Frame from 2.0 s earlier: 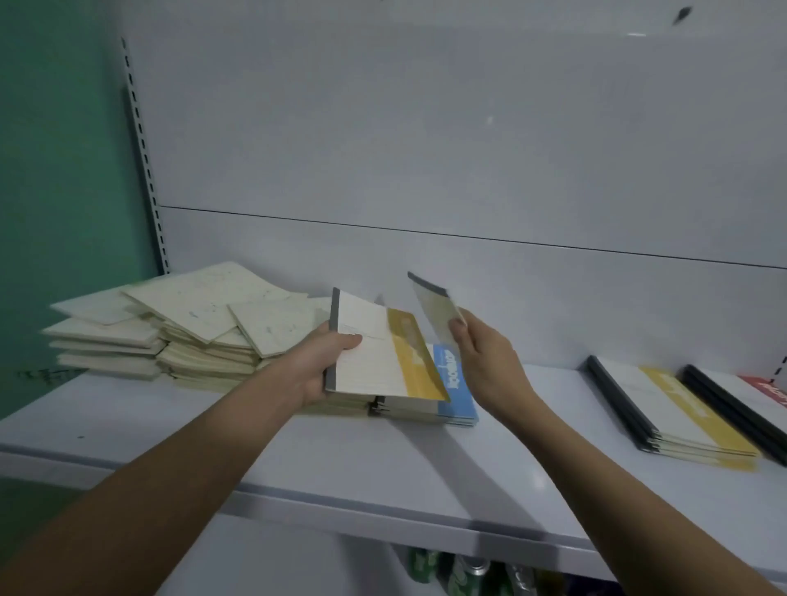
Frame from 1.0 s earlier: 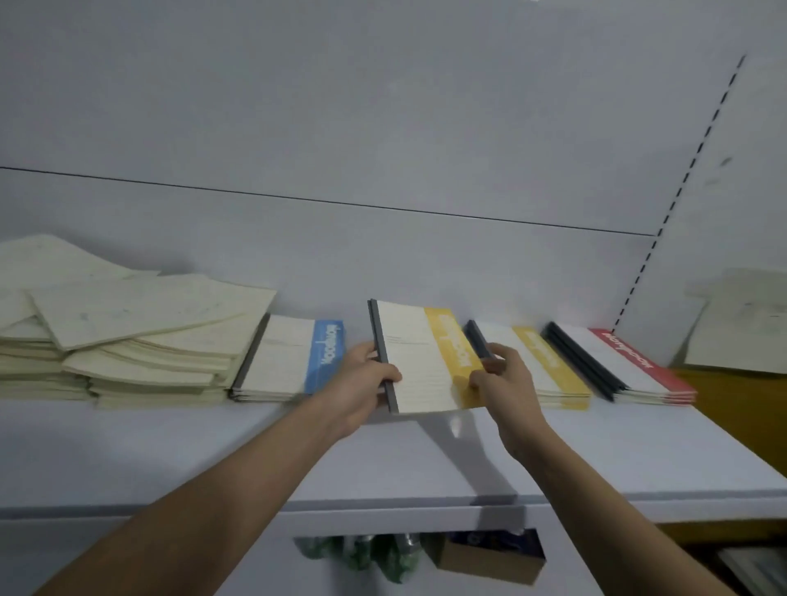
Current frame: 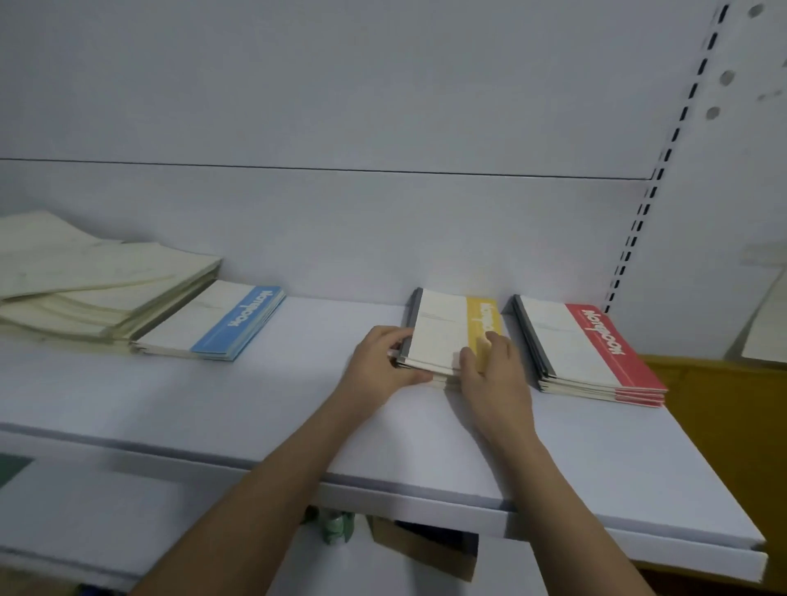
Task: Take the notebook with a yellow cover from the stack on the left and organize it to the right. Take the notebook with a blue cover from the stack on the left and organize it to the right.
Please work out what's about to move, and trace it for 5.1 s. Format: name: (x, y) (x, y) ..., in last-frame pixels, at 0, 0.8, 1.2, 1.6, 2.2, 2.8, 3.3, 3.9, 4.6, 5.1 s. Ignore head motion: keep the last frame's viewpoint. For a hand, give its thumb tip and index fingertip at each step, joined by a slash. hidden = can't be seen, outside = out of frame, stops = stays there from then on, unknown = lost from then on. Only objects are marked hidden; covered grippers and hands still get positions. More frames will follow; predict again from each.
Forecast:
blue-striped notebook: (211, 317) (211, 317) (211, 317) (205, 314) (203, 325) (153, 262) (111, 271) (106, 264) (130, 240) hidden
blue-striped notebook: hidden hidden hidden hidden hidden (160, 342) (162, 285) (66, 265) (91, 242) hidden
blue-striped notebook: hidden hidden hidden hidden hidden hidden (178, 330) (178, 330) (198, 282) (205, 292)
left hand: (431, 379)/(415, 331) (435, 369)/(413, 327) (252, 347)/(263, 348) (117, 358)/(130, 360) (96, 341)/(102, 350) (100, 280)/(125, 261) (57, 281)/(60, 246) (60, 267)/(54, 244) (83, 240)/(77, 219) (208, 302)/(203, 272)
right hand: (469, 352)/(483, 339) (442, 369)/(475, 333) (295, 339)/(298, 325) (151, 359)/(192, 323) (157, 354)/(186, 343) (156, 339)/(199, 276) (195, 292)/(200, 319) (176, 293)/(178, 275) (208, 286)/(201, 310) (160, 327)/(186, 295)

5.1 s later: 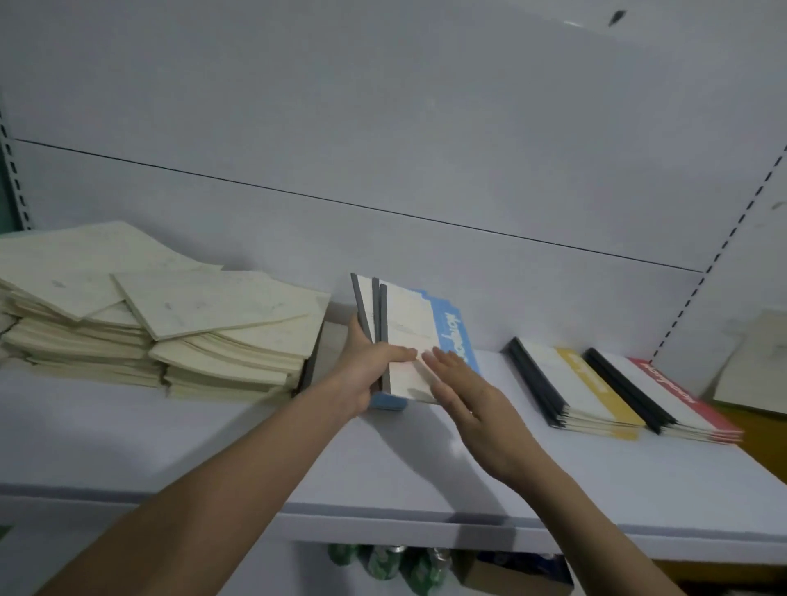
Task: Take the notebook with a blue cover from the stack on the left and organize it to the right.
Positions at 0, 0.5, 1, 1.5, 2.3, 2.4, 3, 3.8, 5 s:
blue-striped notebook: (425, 344) (479, 384) (488, 379) (487, 379) (489, 387) stops
blue-striped notebook: (338, 362) (338, 362) (338, 362) (338, 362) (338, 362) (352, 362) (380, 362) (271, 306) (253, 314)
blue-striped notebook: hidden hidden hidden hidden hidden hidden hidden (358, 366) (278, 330)
left hand: (420, 354)/(386, 318) (466, 390)/(442, 365) (475, 370)/(459, 362) (460, 371)/(448, 354) (315, 406)/(328, 407) (314, 406)/(326, 410) (376, 356)/(389, 360) (247, 311)/(250, 277) (247, 330)/(242, 296)
right hand: (431, 385)/(422, 349) (514, 398)/(515, 386) (498, 402)/(497, 396) (497, 392)/(497, 384) (336, 406)/(349, 361) (334, 406)/(347, 372) (386, 409)/(373, 378) (348, 405)/(357, 392) (330, 410)/(343, 383)

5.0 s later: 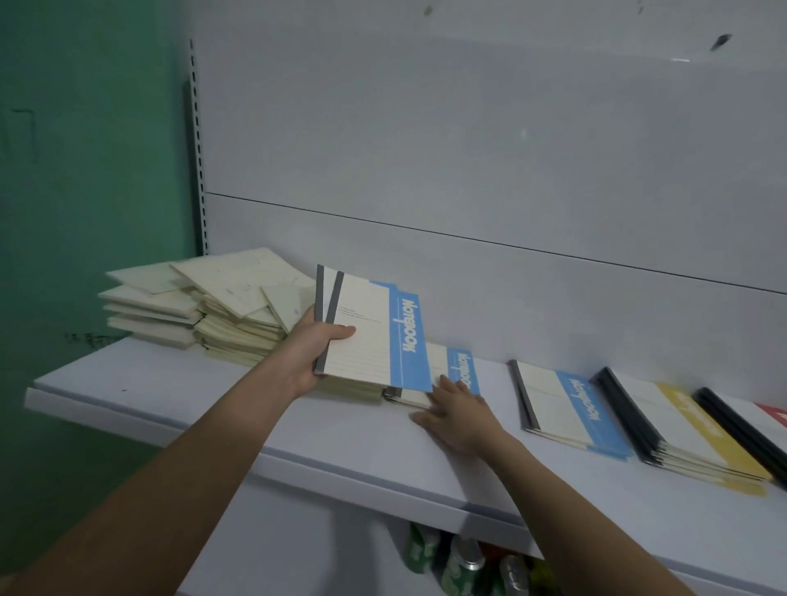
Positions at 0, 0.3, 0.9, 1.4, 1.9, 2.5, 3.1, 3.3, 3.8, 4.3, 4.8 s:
blue-striped notebook: (376, 334) (371, 331) (427, 335) hidden hidden hidden hidden hidden hidden hidden hidden
blue-striped notebook: (440, 375) (438, 376) (472, 342) (543, 369) (572, 401) stops
blue-striped notebook: hidden hidden (442, 381) (442, 381) (442, 381) (442, 381) (442, 381) (442, 381) (437, 376) (453, 390) (441, 338)
left hand: (354, 332)/(351, 306) (348, 329)/(349, 305) (414, 320)/(419, 315) (501, 368)/(490, 358) (534, 389)/(533, 395) (536, 393)/(540, 398) (525, 398)/(531, 385) (451, 414)/(459, 407) (383, 396)/(398, 393) (377, 399)/(389, 395) (422, 339)/(424, 320)
right hand: (414, 410)/(426, 390) (439, 396)/(433, 390) (462, 371)/(449, 349) (584, 390)/(594, 362) (585, 416)/(592, 398) (594, 416)/(591, 413) (579, 418)/(566, 401) (526, 417)/(515, 400) (419, 404)/(430, 392) (446, 405)/(442, 391) (454, 391)/(463, 338)

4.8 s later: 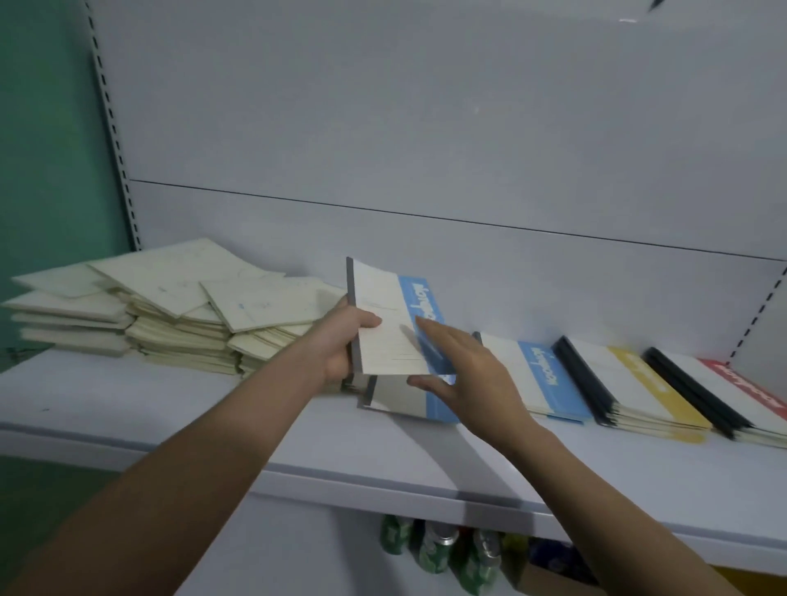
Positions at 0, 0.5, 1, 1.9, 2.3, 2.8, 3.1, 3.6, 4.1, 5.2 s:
blue-striped notebook: (397, 322) (345, 303) (371, 314) (306, 279) (332, 296) hidden hidden hidden hidden hidden
blue-striped notebook: (409, 397) (421, 364) (395, 278) (323, 286) (350, 303) hidden hidden hidden hidden hidden
blue-striped notebook: hidden hidden (395, 375) (390, 359) (415, 298) (428, 313) (480, 359) (528, 372) stops
left hand: (376, 324)/(379, 304) (321, 301)/(324, 281) (358, 266)/(373, 286) (295, 283)/(292, 261) (318, 295)/(321, 276) (401, 313)/(394, 294) (452, 352)/(437, 340) (491, 370)/(491, 366) (507, 369)/(494, 350) (355, 400)/(362, 401)
right hand: (412, 375)/(418, 320) (409, 388)/(414, 389) (415, 305)/(402, 287) (377, 381)/(387, 382) (458, 283)/(441, 279) (429, 337)/(417, 314) (516, 383)/(528, 358) (550, 390)/(552, 386) (558, 384)/(551, 377) (378, 398)/(395, 391)

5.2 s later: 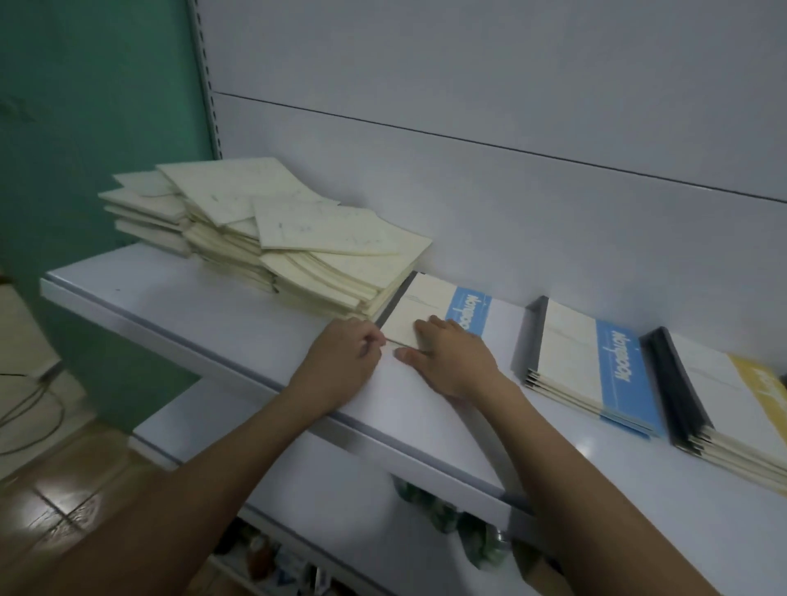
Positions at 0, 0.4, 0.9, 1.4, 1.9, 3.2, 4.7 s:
blue-striped notebook: (435, 313) (435, 323) (442, 251) (355, 239) (371, 260) hidden hidden
blue-striped notebook: hidden hidden (399, 323) (421, 309) (434, 256) (342, 265) hidden
blue-striped notebook: hidden hidden hidden hidden (413, 324) (441, 279) (592, 355)
left hand: (372, 342)/(379, 345) (396, 326)/(404, 330) (400, 252)/(420, 229) (316, 235)/(332, 214) (331, 253)/(348, 234) (324, 264)/(341, 240) (555, 331)/(557, 332)
right hand: (397, 346)/(421, 343) (460, 335)/(445, 342) (459, 328)/(462, 331) (396, 340)/(425, 324) (485, 257)/(465, 277) (496, 314)/(486, 312) (605, 361)/(627, 354)

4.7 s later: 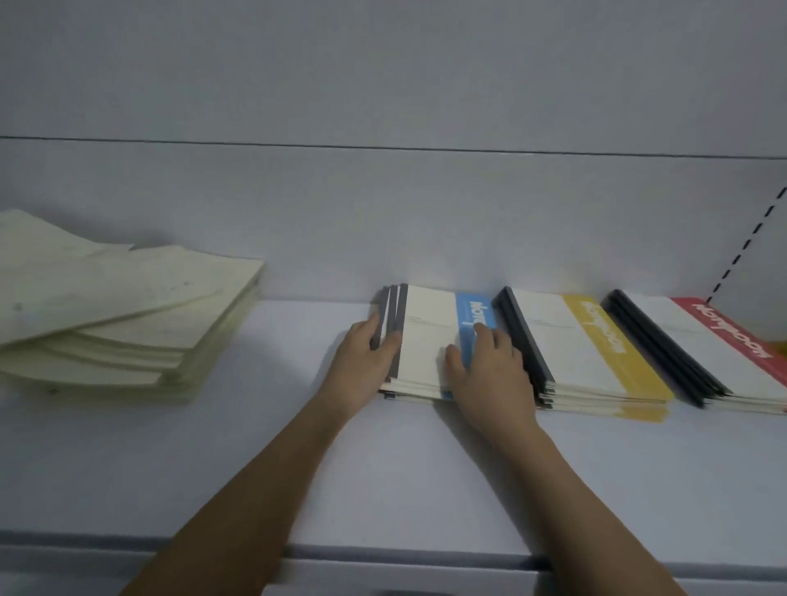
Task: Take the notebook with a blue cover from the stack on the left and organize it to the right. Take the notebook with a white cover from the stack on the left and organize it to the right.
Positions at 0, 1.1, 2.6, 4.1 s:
white notebook: (98, 289) (98, 289) (119, 250) (96, 262)
left hand: (402, 331)/(409, 328) (245, 303)/(260, 281) outside/(37, 245) outside
right hand: (456, 345)/(476, 328) (324, 322)/(311, 321) outside/(18, 242) outside

